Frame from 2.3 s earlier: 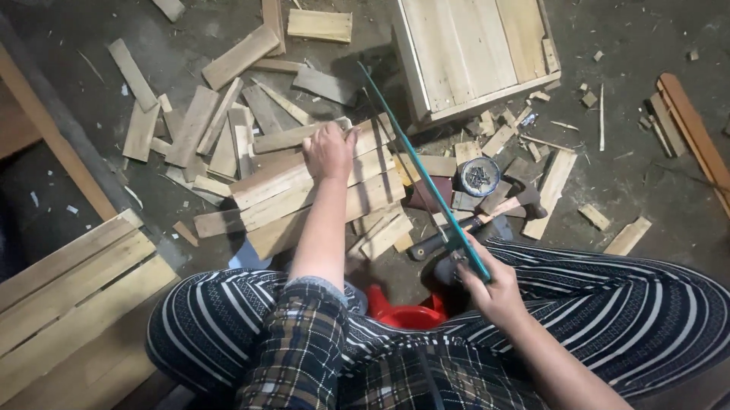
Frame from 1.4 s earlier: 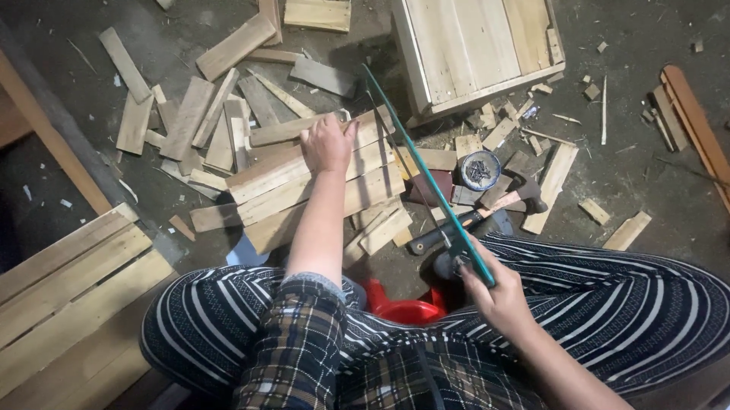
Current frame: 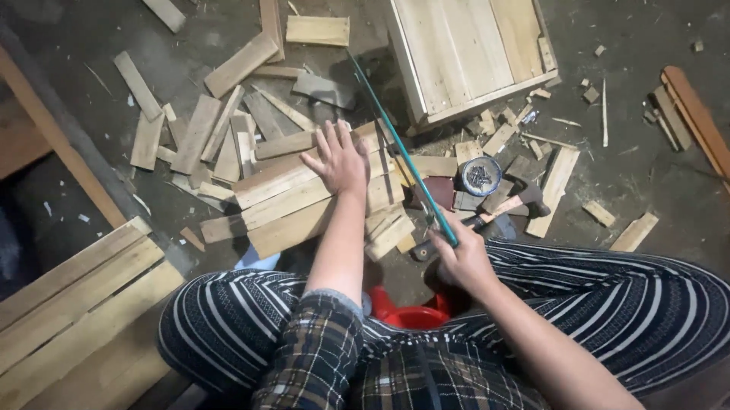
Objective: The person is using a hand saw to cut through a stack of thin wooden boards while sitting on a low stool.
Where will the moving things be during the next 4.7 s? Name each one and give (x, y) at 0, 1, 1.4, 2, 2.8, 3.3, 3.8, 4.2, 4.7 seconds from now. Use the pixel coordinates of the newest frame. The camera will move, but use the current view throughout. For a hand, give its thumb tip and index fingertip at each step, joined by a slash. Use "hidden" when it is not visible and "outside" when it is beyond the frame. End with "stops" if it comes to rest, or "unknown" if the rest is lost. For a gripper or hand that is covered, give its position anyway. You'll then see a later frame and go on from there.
teal hacksaw: (401, 150) (418, 170) (391, 142) (395, 138) (424, 182) (368, 91) (388, 102) (406, 152) (422, 166)
left hand: (362, 143)/(341, 122) (360, 142)/(344, 132) (361, 146)/(346, 134) (364, 146)/(346, 134) (365, 144)/(350, 135) (368, 149)/(348, 133) (368, 152)/(353, 142) (367, 144)/(350, 129) (367, 144)/(358, 135)
right hand: (427, 235)/(432, 208) (446, 257)/(451, 234) (414, 225)/(420, 201) (428, 218)/(427, 195) (456, 273)/(459, 251) (392, 179)/(394, 158) (405, 188)/(407, 183) (422, 232)/(424, 219) (448, 241)/(450, 252)

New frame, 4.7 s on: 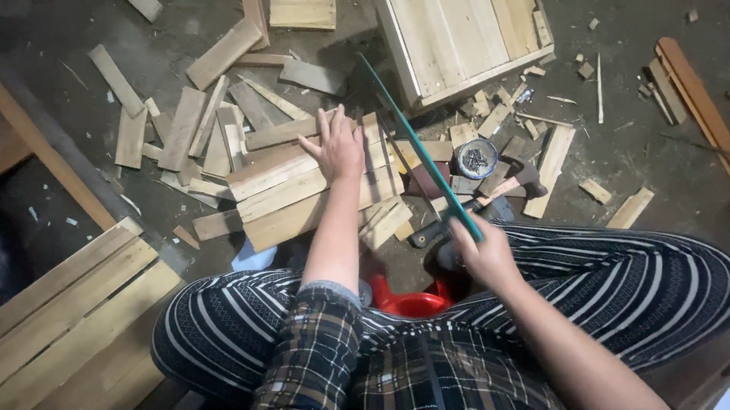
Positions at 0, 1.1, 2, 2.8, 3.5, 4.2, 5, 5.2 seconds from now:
teal hacksaw: (417, 149) (428, 174) (391, 93) (428, 144) (420, 164) (396, 148) (402, 144) (406, 149)
left hand: (360, 130)/(350, 121) (336, 142)/(323, 124) (341, 142)/(319, 129) (342, 140)/(319, 127) (340, 138)/(318, 126) (337, 140)/(309, 119) stops
right hand: (448, 225)/(450, 236) (461, 260)/(461, 268) (409, 173)/(410, 191) (440, 225)/(442, 211) (439, 250)/(438, 227) (424, 238)/(424, 218) (433, 236)/(438, 203) (438, 238)/(440, 207)

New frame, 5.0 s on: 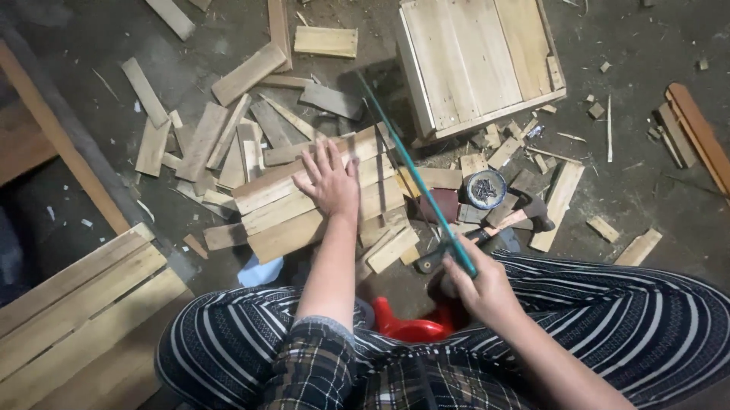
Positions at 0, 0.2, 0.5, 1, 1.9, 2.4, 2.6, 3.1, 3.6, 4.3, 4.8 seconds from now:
teal hacksaw: (414, 177) (418, 181) (414, 176) (414, 178) (389, 140) (416, 171) (369, 108) (423, 193) (390, 142) (373, 103) (382, 118)
left hand: (354, 161)/(331, 143) (353, 164)/(329, 143) (353, 161)/(330, 142) (342, 155)/(326, 142) (341, 142)/(323, 143) (338, 140)/(328, 149) (340, 141)/(328, 149) (341, 137)/(331, 148) (342, 140)/(325, 141) stops
right hand: (439, 268)/(445, 235) (444, 270)/(447, 239) (438, 267)/(440, 247) (440, 267)/(441, 247) (409, 219)/(415, 198) (444, 255)/(444, 239) (388, 185)/(391, 166) (455, 282)/(451, 264) (420, 225)/(421, 205) (399, 190)/(400, 177) (396, 193)/(406, 204)

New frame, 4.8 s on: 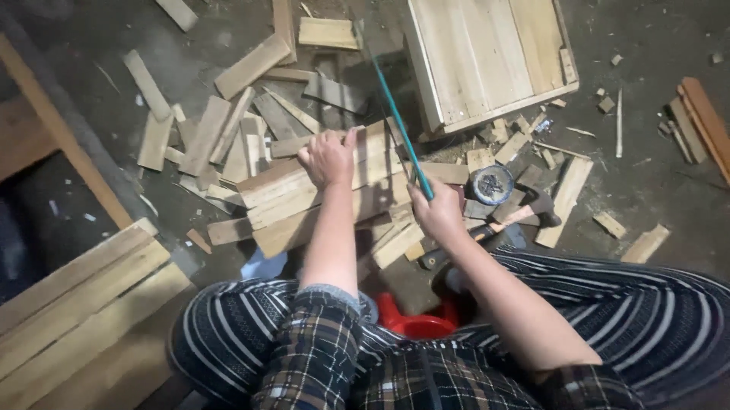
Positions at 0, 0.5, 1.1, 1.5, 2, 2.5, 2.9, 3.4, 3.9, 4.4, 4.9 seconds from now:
teal hacksaw: (392, 109) (444, 197) (408, 151) (403, 133) (395, 122) (442, 188) (389, 98) (433, 184) (425, 159) (386, 111) (440, 195)
right hand: (406, 186)/(415, 197) (479, 293)/(476, 266) (438, 241)/(439, 211) (434, 217)/(434, 194) (417, 207)/(419, 202) (477, 284)/(477, 259) (412, 174)/(410, 161) (470, 278)/(467, 249) (460, 242)/(456, 230) (413, 193)/(412, 173) (480, 290)/(478, 258)

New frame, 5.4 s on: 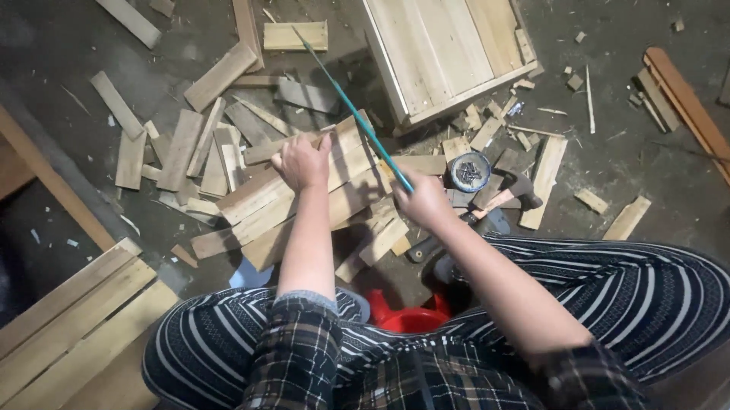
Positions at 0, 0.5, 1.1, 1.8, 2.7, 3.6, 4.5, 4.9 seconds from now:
teal hacksaw: (352, 110) (395, 163) (347, 103) (407, 174) (383, 153) (369, 129) (357, 107) (409, 182)
right hand: (389, 189)/(392, 185) (438, 249)/(434, 222) (387, 183)/(384, 162) (453, 260)/(449, 237) (424, 237)/(422, 215) (407, 208)/(406, 192) (396, 197)/(397, 194) (444, 273)/(440, 251)

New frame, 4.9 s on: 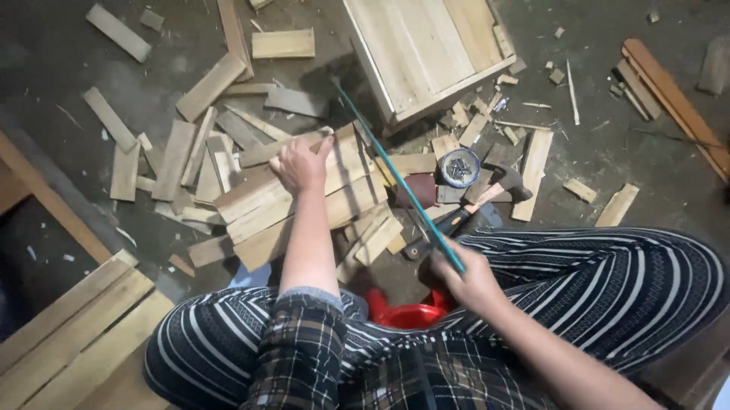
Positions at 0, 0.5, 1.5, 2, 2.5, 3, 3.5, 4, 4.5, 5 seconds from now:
teal hacksaw: (398, 178) (412, 174) (345, 110) (339, 115) (329, 123) (377, 120) (384, 152) (387, 166) (390, 174) (400, 177)
left hand: (330, 142)/(309, 150) (330, 141)/(310, 150) (325, 143)/(298, 149) (322, 154)/(291, 153) (319, 163)/(290, 150) (321, 152)/(293, 154) stops
right hand: (436, 266)/(431, 244) (460, 264)/(458, 258) (381, 191)/(381, 177) (374, 191)/(374, 178) (376, 207)/(378, 179) (395, 195)/(396, 180) (420, 236)/(420, 223) (428, 250)/(428, 228) (433, 257)/(431, 229) (442, 263)/(440, 237)

